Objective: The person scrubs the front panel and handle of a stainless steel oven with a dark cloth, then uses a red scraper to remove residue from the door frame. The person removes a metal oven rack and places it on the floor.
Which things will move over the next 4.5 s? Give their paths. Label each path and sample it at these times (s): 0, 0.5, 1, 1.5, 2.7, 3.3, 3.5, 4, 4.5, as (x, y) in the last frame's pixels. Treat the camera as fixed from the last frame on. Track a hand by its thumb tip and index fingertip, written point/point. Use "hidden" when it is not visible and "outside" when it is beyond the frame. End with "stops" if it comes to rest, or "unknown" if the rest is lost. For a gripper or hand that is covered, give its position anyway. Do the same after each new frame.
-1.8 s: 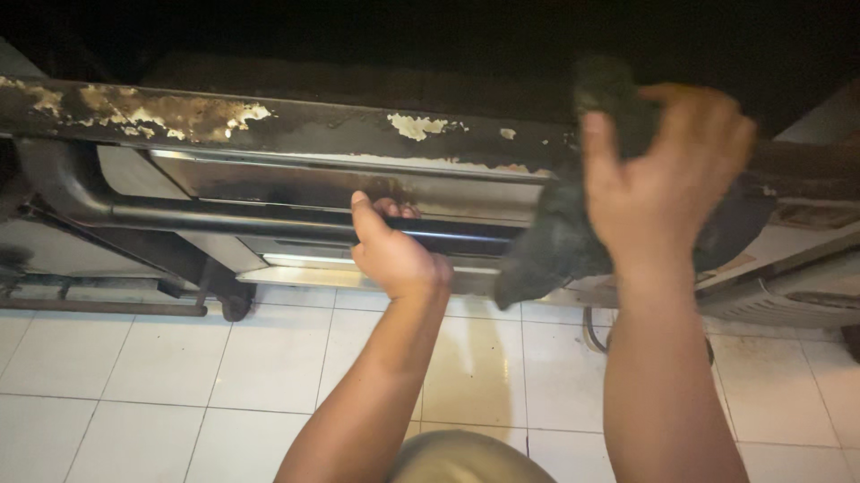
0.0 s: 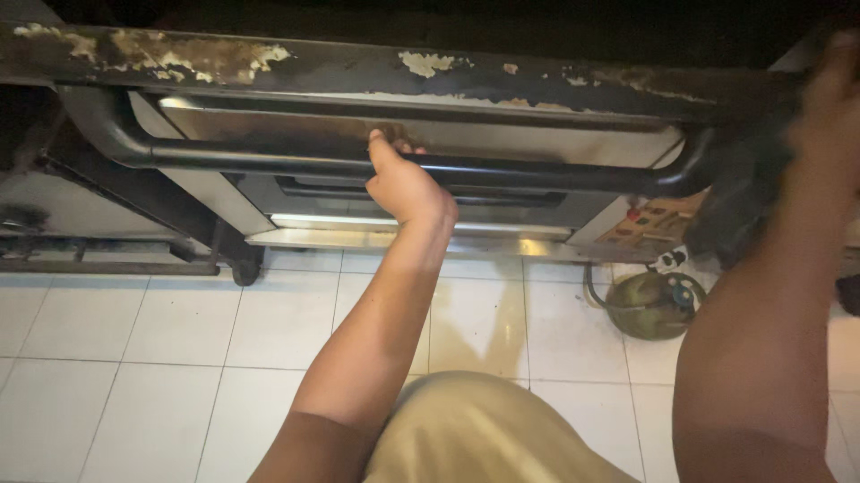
dark cloth: (746, 188) (466, 186) (480, 151) (230, 47) (407, 44) (543, 51) (589, 37) (626, 53) (523, 33)
steel oven door with black handle: (410, 127) (391, 118) (393, 74) (400, 116) (375, 59) (361, 64) (373, 71) (374, 74) (358, 74)
left hand: (372, 133)/(399, 141) (385, 126)/(421, 129) (226, 96)/(267, 110) (255, 118)/(305, 99) (299, 78)/(307, 80) (211, 60)/(238, 83) (213, 71)/(239, 91) (198, 67)/(228, 92) (302, 94)/(323, 95)
right hand: (810, 71)/(822, 62) (386, 82)/(389, 32) (472, 102)/(450, 30) (198, 74)/(117, 8) (445, 61)/outside (554, 65)/outside (567, 60)/outside (618, 87)/(665, 22) (487, 43)/outside

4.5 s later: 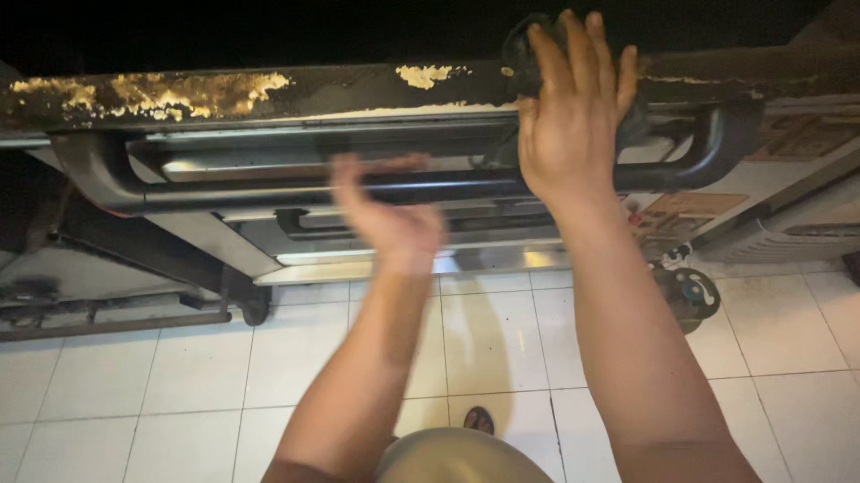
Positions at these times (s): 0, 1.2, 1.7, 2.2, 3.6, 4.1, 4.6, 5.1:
dark cloth: (564, 87) (531, 98) (484, 100) (629, 100) (523, 261) (505, 299) (517, 301) (507, 349)
steel oven door with black handle: (396, 137) (365, 125) (365, 118) (358, 137) (420, 160) (421, 168) (444, 183) (431, 187)
left hand: (346, 165)/(361, 160) (372, 138)/(400, 157) (376, 136)/(404, 149) (375, 157)/(404, 172) (420, 219)/(435, 211) (422, 238)/(443, 226) (374, 274)/(416, 254) (369, 269)/(401, 237)
right hand: (526, 98)/(538, 28) (542, 116)/(529, 58) (529, 108)/(520, 53) (627, 99)/(662, 48) (529, 260)/(532, 233) (501, 284)/(500, 246) (514, 293)/(515, 265) (515, 326)/(503, 295)

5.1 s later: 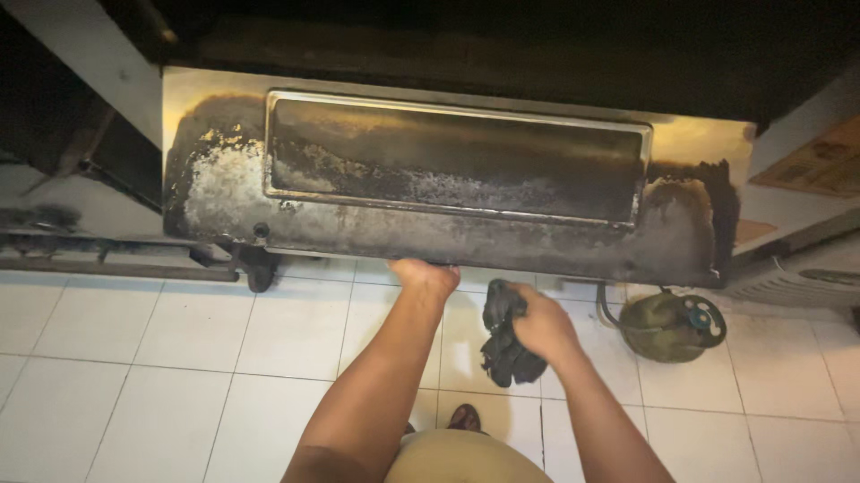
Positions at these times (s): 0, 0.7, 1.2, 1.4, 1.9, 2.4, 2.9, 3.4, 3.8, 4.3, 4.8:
dark cloth: (508, 338) (497, 237) (488, 141) (506, 136) (510, 141) (402, 99) (461, 106) (253, 85) (222, 72) (513, 141) (526, 173)
left hand: (385, 245)/(419, 219) (377, 243)/(415, 228) (394, 230)/(386, 218) (363, 224)/(346, 200) (396, 179)/(375, 117) (402, 136)/(392, 80) (466, 141)/(456, 91) (252, 107)/(216, 66) (221, 110)/(194, 67) (432, 142)/(426, 101) (434, 192)/(418, 153)
right hand: (518, 317)/(511, 287) (505, 229)/(534, 182) (475, 170)/(484, 133) (471, 138)/(503, 99) (484, 153)/(510, 104) (419, 140)/(409, 89) (484, 153)/(485, 117) (266, 106)/(245, 72) (242, 112)/(217, 61) (531, 164)/(539, 126) (534, 173)/(531, 143)

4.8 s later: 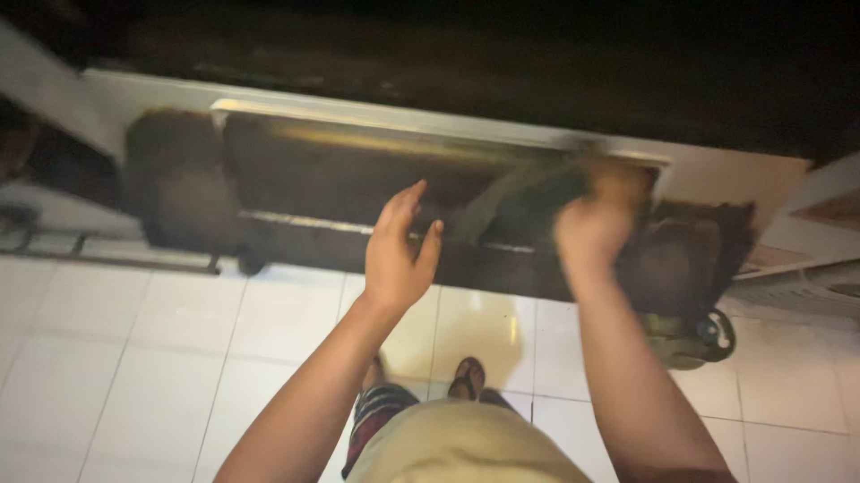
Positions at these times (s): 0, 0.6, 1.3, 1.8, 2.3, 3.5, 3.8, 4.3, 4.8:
dark cloth: (537, 199) (338, 256) (238, 35) (231, 90) (291, 39) (365, 255) (501, 223) (391, 287) (423, 288)
left hand: (434, 221)/(419, 178) (300, 248)/(273, 233) (196, 222)/(196, 211) (235, 233)/(220, 218) (274, 203)/(261, 183) (293, 201)/(273, 182) (284, 207)/(269, 186) (354, 207)/(341, 172) (419, 214)/(407, 176)
right hand: (546, 200)/(546, 166) (362, 242)/(332, 238) (267, 119)/(251, 83) (264, 162)/(251, 141) (300, 124)/(267, 86) (390, 241)/(392, 234) (512, 250)/(523, 241) (411, 266)/(414, 248) (443, 258)/(440, 244)

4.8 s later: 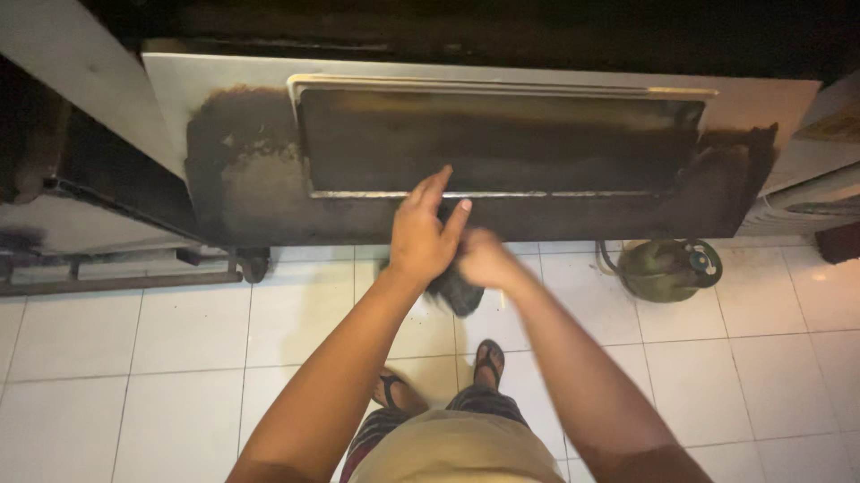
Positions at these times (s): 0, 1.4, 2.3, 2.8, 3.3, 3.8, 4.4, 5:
dark cloth: (457, 279) (753, 115) (645, 199) (682, 288) (629, 290) (760, 107) (724, 115) (689, 122)
left hand: (467, 204)/(445, 167) (625, 205)/(605, 166) (648, 220)/(635, 171) (661, 230)/(645, 177) (651, 227)/(644, 178) (598, 196)/(565, 161) (541, 206)/(502, 184) (504, 223)/(464, 205)
right hand: (472, 245)/(465, 232) (733, 121)/(741, 92) (700, 203)/(689, 170) (717, 268)/(687, 250) (661, 270)/(652, 251) (679, 132)/(683, 102) (745, 110)/(760, 86) (711, 137)/(741, 125)

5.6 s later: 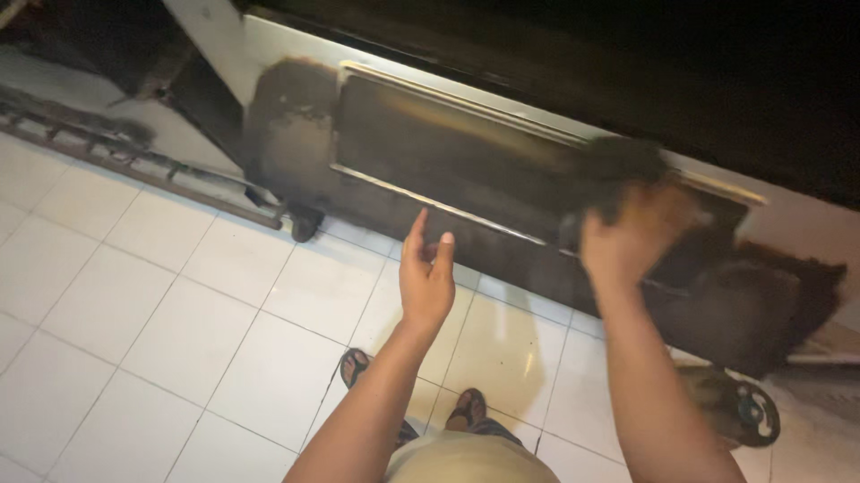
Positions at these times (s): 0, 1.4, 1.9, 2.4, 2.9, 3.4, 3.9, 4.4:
dark cloth: (611, 181) (343, 165) (433, 203) (447, 165) (725, 196) (762, 182) (651, 162) (691, 274)
left hand: (449, 238)/(423, 212) (339, 202)/(331, 182) (391, 216)/(386, 186) (451, 222)/(450, 188) (506, 246)/(504, 206) (599, 242)/(617, 191) (630, 237)/(636, 173) (633, 246)/(644, 178)
right hand: (591, 206)/(631, 177) (374, 162)/(368, 158) (463, 214)/(444, 210) (483, 173)/(466, 150) (691, 222)/(740, 197) (715, 201)/(757, 178) (667, 205)/(697, 178) (704, 279)/(732, 263)

